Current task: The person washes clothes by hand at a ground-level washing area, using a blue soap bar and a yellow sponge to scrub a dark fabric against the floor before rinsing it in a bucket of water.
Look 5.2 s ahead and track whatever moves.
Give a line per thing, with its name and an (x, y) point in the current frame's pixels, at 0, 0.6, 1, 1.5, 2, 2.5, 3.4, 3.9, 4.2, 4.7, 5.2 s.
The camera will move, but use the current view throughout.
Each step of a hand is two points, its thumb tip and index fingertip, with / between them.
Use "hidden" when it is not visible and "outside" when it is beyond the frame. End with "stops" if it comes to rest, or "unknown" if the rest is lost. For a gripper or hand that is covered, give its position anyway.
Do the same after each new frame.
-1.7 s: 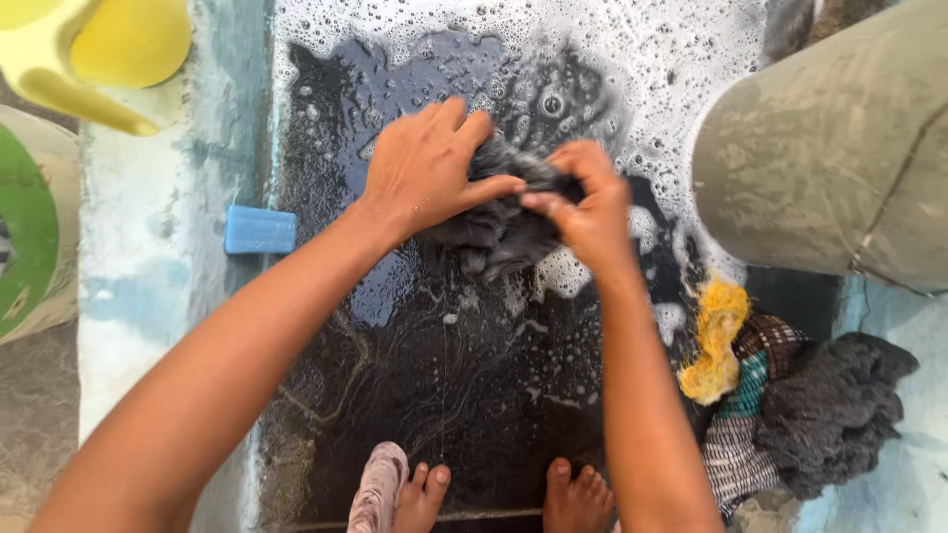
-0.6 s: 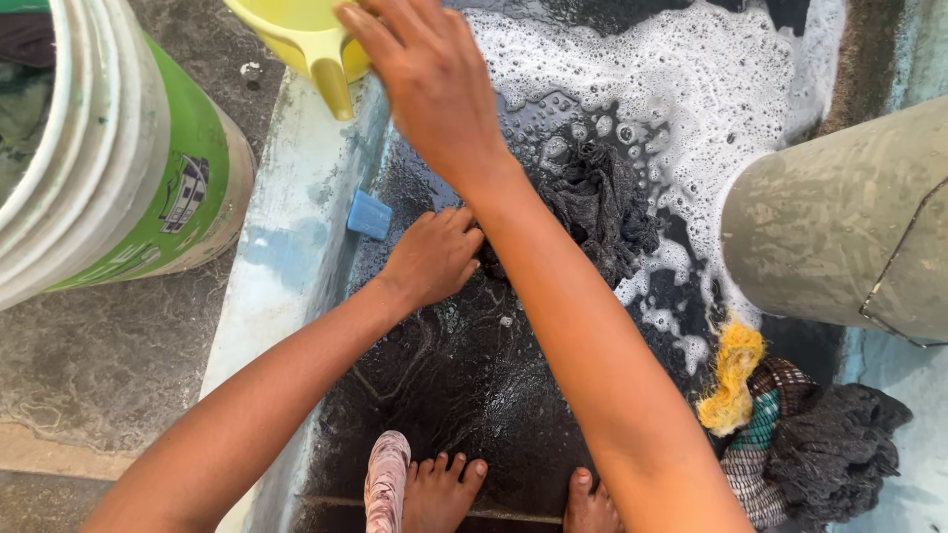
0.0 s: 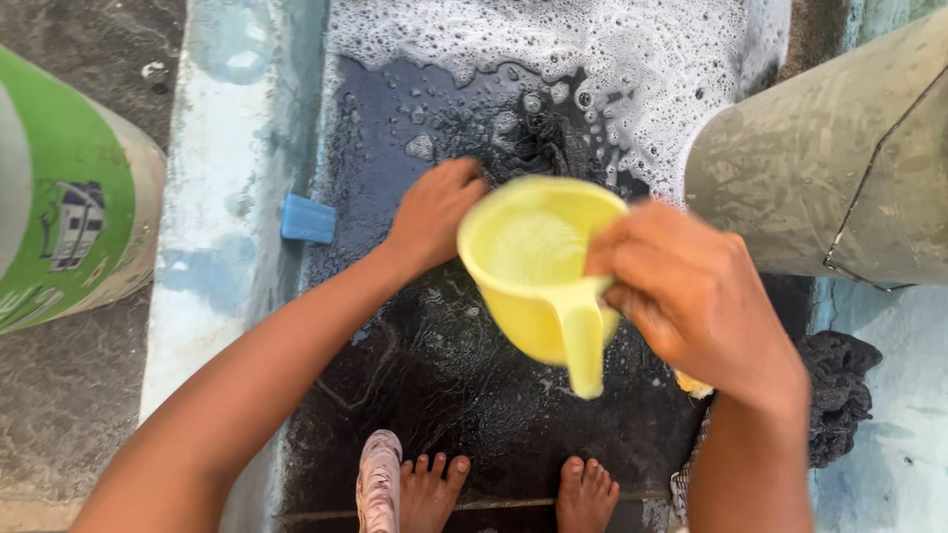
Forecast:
yellow plastic mug: (544, 269) (619, 316) (639, 278) (635, 330) (539, 108) (509, 105) outside outside outside outside outside
wet dark fabric: (536, 148) (533, 189) (519, 212) (519, 212) (519, 212) (519, 212) (519, 212) (527, 197) (519, 187) (518, 187) (501, 189)
left hand: (484, 210)/(480, 192) (576, 229)/(581, 193) (569, 225)/(613, 171) (697, 256)/(674, 250) (466, 59)/(495, 69) (442, 43)/(469, 62) (689, 160)/(714, 51) (501, 259)/(512, 215) (483, 253)/(493, 216) (476, 256)/(485, 221) (479, 237)/(464, 223)
right hand: (602, 293)/(601, 266) (675, 320)/(672, 295) (721, 334)/(706, 310) (658, 253)/(627, 225) (650, 178)/(628, 159) (788, 150)/(780, 135) (883, 265)/(917, 235) outside (935, 171)/(928, 169) outside outside

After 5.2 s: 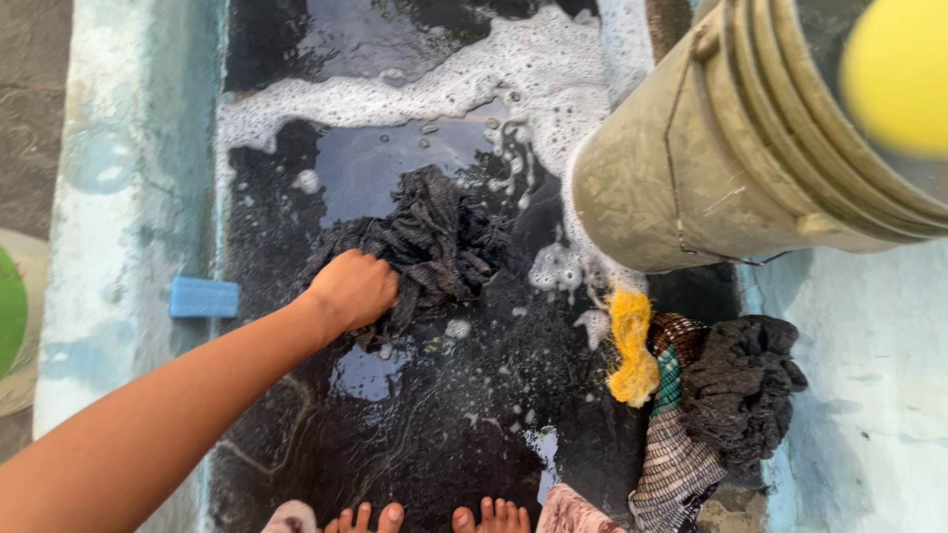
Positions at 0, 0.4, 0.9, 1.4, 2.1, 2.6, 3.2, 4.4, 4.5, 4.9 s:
yellow plastic mug: (899, 71) (513, 284) (519, 311) (483, 328) (609, 293) (551, 313) hidden hidden hidden hidden
wet dark fabric: (418, 249) (404, 246) (417, 250) (407, 254) (418, 230) (392, 248) (430, 240) (408, 215) (407, 215) (397, 208)
left hand: (392, 295)/(381, 285) (432, 306)/(440, 234) (439, 285)/(448, 262) (467, 282)/(442, 263) (436, 233)/(446, 214) (480, 276)/(471, 221) (410, 205)/(417, 185) (386, 214)/(382, 189) (392, 218)/(388, 195) (413, 289)/(413, 216)
right hand: (806, 213)/(794, 178) (574, 324)/(556, 313) (569, 344)/(548, 333) (508, 353)/(498, 346) (472, 506)/(502, 499) (470, 512)/(485, 504) (470, 509)/(499, 496) stops

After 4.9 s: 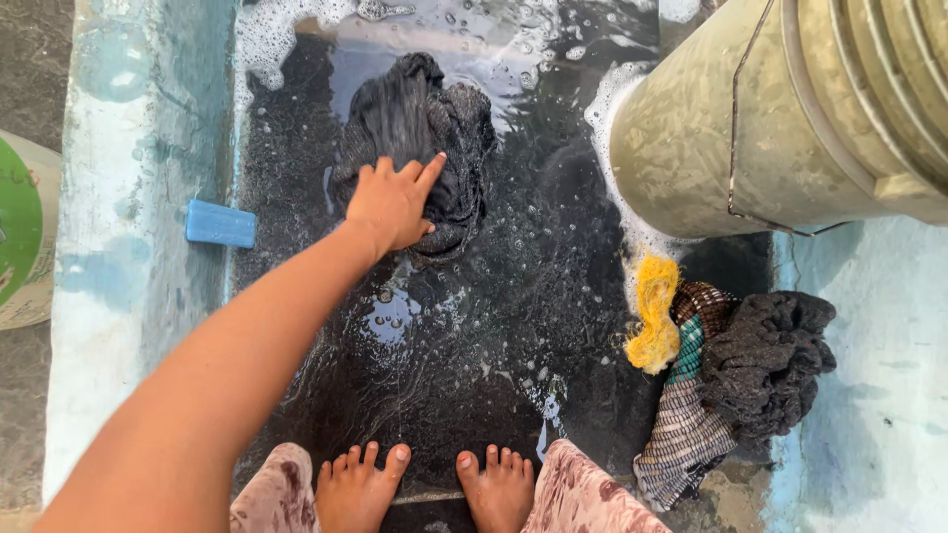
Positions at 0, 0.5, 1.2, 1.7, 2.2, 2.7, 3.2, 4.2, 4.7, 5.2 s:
yellow plastic mug: hidden hidden (544, 289) (565, 295) (520, 319) (615, 296) (571, 266) hidden hidden hidden
wet dark fabric: (418, 148) (430, 216) (433, 225) (439, 231) (426, 228) (478, 151) (442, 184) (458, 198) stops
left hand: (428, 233)/(433, 158) (495, 286)/(451, 266) (477, 284)/(485, 214) (460, 264)/(479, 207) (464, 246)/(464, 231) (489, 204)/(490, 151) (500, 242)/(504, 170) (494, 247)/(502, 184) (490, 249)/(499, 187) (490, 247)/(494, 167)

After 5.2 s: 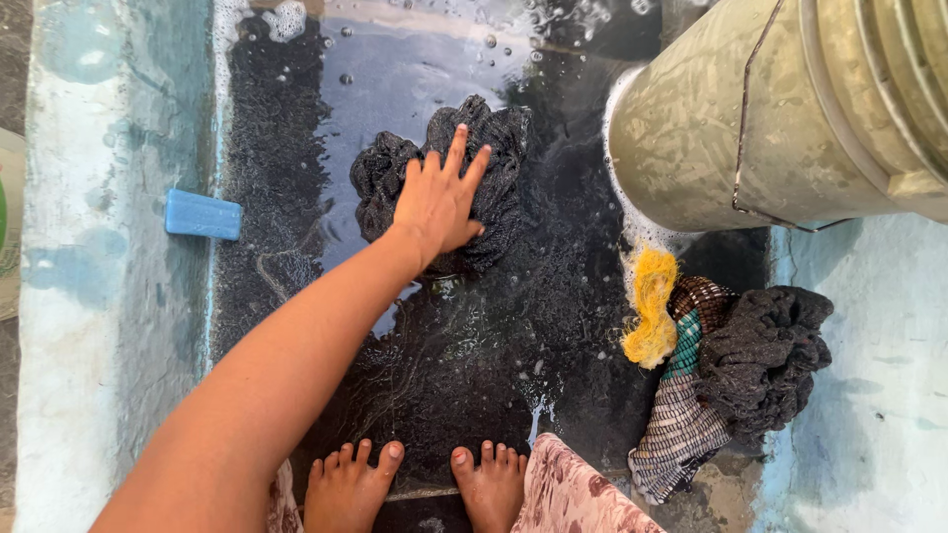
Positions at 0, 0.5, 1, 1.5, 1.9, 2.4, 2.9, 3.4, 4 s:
yellow plastic mug: hidden (664, 211) (555, 292) (562, 322) (668, 186) hidden hidden hidden hidden
wet dark fabric: (444, 182) (442, 189) (440, 190) (444, 195) (438, 187) (483, 101) (441, 175) (450, 167) (449, 179)
left hand: (478, 233)/(482, 148) (474, 213)/(483, 195) (521, 240)/(507, 175) (491, 247)/(525, 198) (469, 229)/(497, 193) (472, 110)/(492, 54) (489, 177)/(480, 137) (485, 177)/(450, 90) (491, 234)/(485, 190)

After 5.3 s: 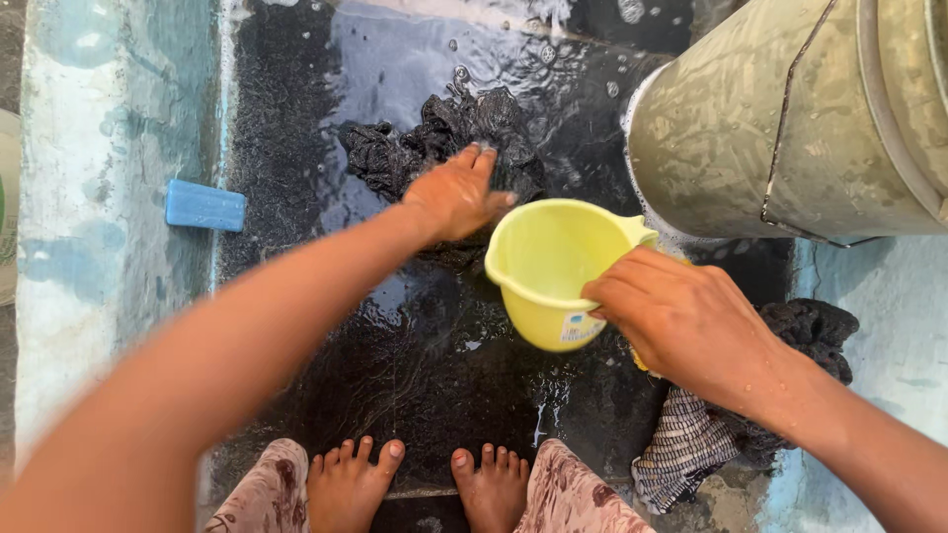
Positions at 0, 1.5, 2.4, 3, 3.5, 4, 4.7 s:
yellow plastic mug: (560, 274) (494, 245) (584, 202) (222, 47) (146, 53) (115, 68) (115, 68)
wet dark fabric: (447, 163) (410, 143) (410, 143) (410, 143) (410, 143) (410, 143) (449, 115)
left hand: (513, 199)/(489, 145) (483, 278)/(484, 265) (473, 199)/(504, 194) (220, 54)/(211, 33) (112, 73)/(85, 41) (331, 126)/(306, 114) (466, 127)/(436, 94)
right hand: (606, 322)/(596, 282) (519, 312)/(514, 252) (608, 155)/(534, 165) (582, 164)/(569, 155) (583, 220)/(573, 206) (550, 162)/(548, 162) (487, 159)/(477, 140)

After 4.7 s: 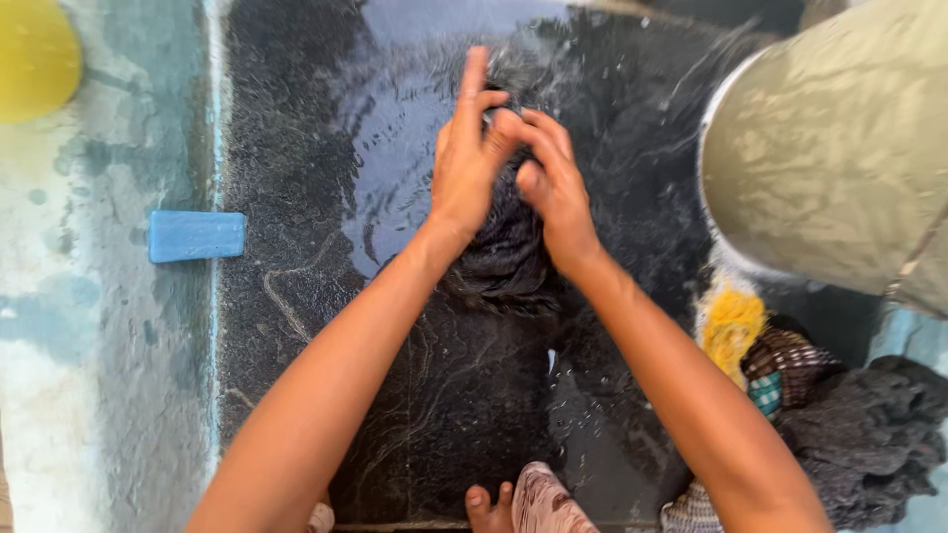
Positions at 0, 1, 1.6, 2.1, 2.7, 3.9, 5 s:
wet dark fabric: (501, 230) (512, 255) (505, 296) (503, 290) (516, 242) (546, 283) outside
left hand: (506, 132)/(467, 69) (604, 227)/(579, 155) (544, 180)/(533, 165) (484, 388)/(533, 320) (538, 331)/(544, 255) (474, 296)/(539, 220) (642, 393)/(763, 334)
right hand: (528, 177)/(515, 137) (572, 215)/(566, 191) (536, 232)/(553, 173) (488, 365)/(525, 309) (527, 307)/(546, 259) (525, 300)/(544, 226) (667, 388)/(739, 338)

